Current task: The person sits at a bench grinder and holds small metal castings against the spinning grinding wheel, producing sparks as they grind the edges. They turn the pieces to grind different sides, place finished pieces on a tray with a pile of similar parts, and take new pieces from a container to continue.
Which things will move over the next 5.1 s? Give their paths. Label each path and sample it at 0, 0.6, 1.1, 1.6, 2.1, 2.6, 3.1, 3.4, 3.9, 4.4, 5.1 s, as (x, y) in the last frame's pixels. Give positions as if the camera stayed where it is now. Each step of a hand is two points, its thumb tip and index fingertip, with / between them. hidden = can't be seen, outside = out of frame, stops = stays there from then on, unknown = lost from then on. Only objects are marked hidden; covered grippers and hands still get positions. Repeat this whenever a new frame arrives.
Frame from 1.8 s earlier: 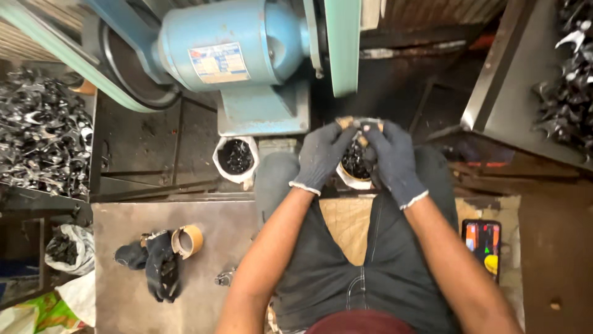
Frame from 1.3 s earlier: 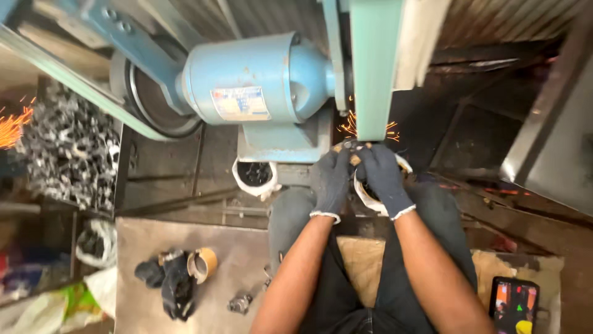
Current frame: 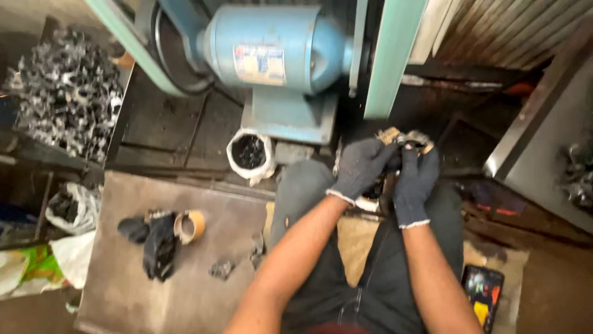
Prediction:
small forked metal casting: (406, 141) (378, 138) (372, 138) (375, 141) (372, 146) (364, 140) (365, 136) (378, 141) (397, 131) (379, 165) (365, 136)
left hand: (394, 148)/(386, 150) (373, 136)/(376, 137) (369, 136)/(364, 148) (371, 146)/(369, 134) (362, 144)/(359, 141) (355, 130)/(351, 140) (361, 138)/(354, 146) (373, 143)/(365, 152) (393, 135)/(388, 143) (378, 165)/(377, 158) (368, 132)/(367, 136)
right hand: (408, 146)/(411, 137) (387, 141)/(386, 142) (380, 145)/(377, 144) (375, 149)/(384, 154) (380, 151)/(376, 152) (370, 145)/(370, 148) (372, 139)/(373, 141) (389, 142)/(386, 140) (407, 132)/(402, 129) (375, 177)/(373, 154) (368, 139)/(364, 135)

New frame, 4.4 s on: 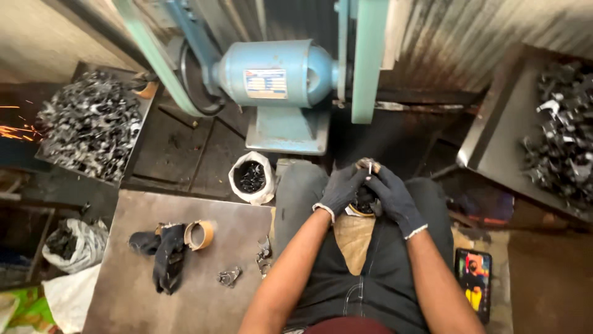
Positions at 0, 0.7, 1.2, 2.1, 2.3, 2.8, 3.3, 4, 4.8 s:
small forked metal casting: (369, 168) (355, 148) (365, 150) (360, 148) (365, 143) (379, 149) (371, 138) hidden hidden
small forked metal casting: hidden hidden hidden hidden hidden hidden hidden (447, 167) (363, 153)
left hand: (368, 167)/(367, 164) (357, 144)/(357, 148) (359, 150)/(353, 159) (357, 150)/(364, 156) (360, 143)/(365, 145) (365, 153)/(362, 162) (363, 155)/(367, 147) (391, 174)/(385, 163) (357, 153)/(349, 155)
right hand: (366, 178)/(363, 159) (358, 150)/(354, 148) (362, 162)/(360, 146) (359, 151)/(352, 147) (361, 150)/(354, 141) (377, 149)/(381, 137) (381, 140)/(383, 130) (460, 157)/(468, 146) (365, 156)/(364, 156)

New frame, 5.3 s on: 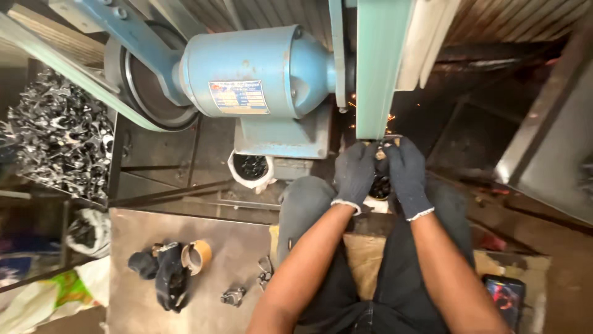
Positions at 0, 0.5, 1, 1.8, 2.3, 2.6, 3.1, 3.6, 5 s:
small forked metal casting: (382, 145) (371, 145) (402, 148) (367, 144) (375, 147) (376, 148) (360, 145) (380, 140) (380, 147)
left hand: (374, 145)/(370, 152) (362, 149)/(354, 157) (391, 155)/(378, 160) (361, 145)/(365, 147) (366, 146)/(365, 157) (366, 151)/(365, 162) (355, 145)/(352, 156) (376, 150)/(371, 146) (374, 151)/(368, 156)
right hand: (390, 148)/(388, 142) (376, 153)/(371, 145) (405, 157)/(406, 144) (372, 147)/(372, 151) (379, 152)/(378, 146) (379, 159)/(381, 153) (367, 148)/(367, 144) (386, 147)/(385, 141) (392, 148)/(391, 144)

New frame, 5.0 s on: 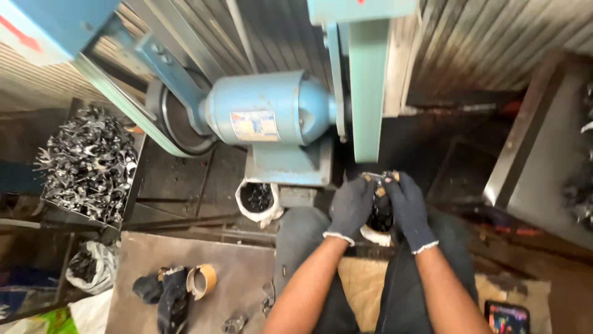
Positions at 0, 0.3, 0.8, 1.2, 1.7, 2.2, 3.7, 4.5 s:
small forked metal casting: (378, 177) (384, 172) (381, 192) (380, 199) (368, 173) (373, 174) (369, 184) (383, 185)
left hand: (373, 180)/(368, 186) (378, 178)/(374, 183) (370, 193)/(367, 188) (372, 197)/(379, 200) (366, 170)/(369, 172) (366, 177)/(365, 184) (360, 185)/(367, 188) (372, 186)/(365, 195)
right hand: (389, 178)/(388, 175) (392, 170)/(388, 169) (379, 210)/(382, 181) (377, 218)/(369, 191) (371, 174)/(365, 171) (366, 187)/(363, 164) (368, 198)/(362, 183) (387, 189)/(389, 171)

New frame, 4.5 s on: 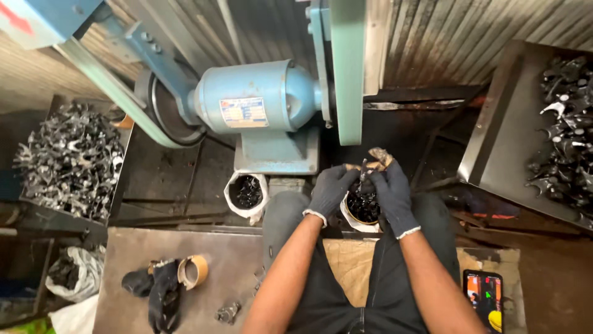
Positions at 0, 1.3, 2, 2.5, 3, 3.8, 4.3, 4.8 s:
small forked metal casting: hidden hidden (527, 177) (527, 178) (472, 201) (390, 237) (384, 214) (377, 217)
left hand: (357, 171)/(351, 181) (383, 203)/(374, 201) (388, 262)/(388, 247) (385, 256)/(388, 242) (377, 234)/(372, 220) (388, 244)/(393, 223) (376, 226)/(369, 214) (371, 222)/(371, 205)
right hand: (372, 174)/(373, 157) (484, 176)/(512, 170) (501, 299)/(533, 281) (531, 188)/(561, 177) (498, 181)/(509, 172) (498, 314)/(527, 302) (394, 226)/(404, 216) (392, 227)/(403, 214)

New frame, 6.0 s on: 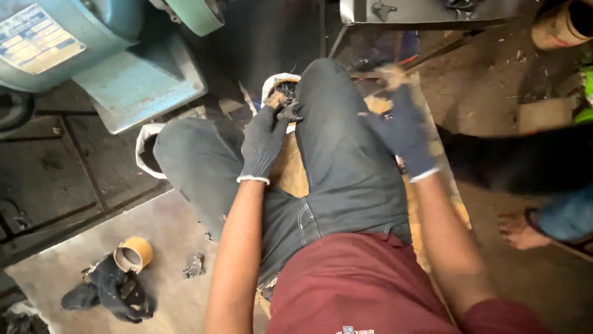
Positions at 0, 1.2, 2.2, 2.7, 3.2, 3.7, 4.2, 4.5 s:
small forked metal casting: (289, 112) (287, 111) (255, 53) (265, 65) (258, 64) (244, 65) (251, 60) (251, 51)
left hand: (284, 116)/(277, 108) (285, 117)/(276, 98) (241, 50)/(245, 59) (248, 70)/(249, 69) (245, 67)/(240, 77) (232, 56)/(240, 71) (237, 55)/(243, 68) (239, 55)/(242, 60)
right hand: (364, 117)/(391, 86) (289, 114)/(296, 114) (258, 48)/(259, 47) (266, 67)/(270, 60) (262, 61)/(259, 49) (247, 59)/(252, 61) (253, 59)/(253, 58) (257, 58)/(265, 57)

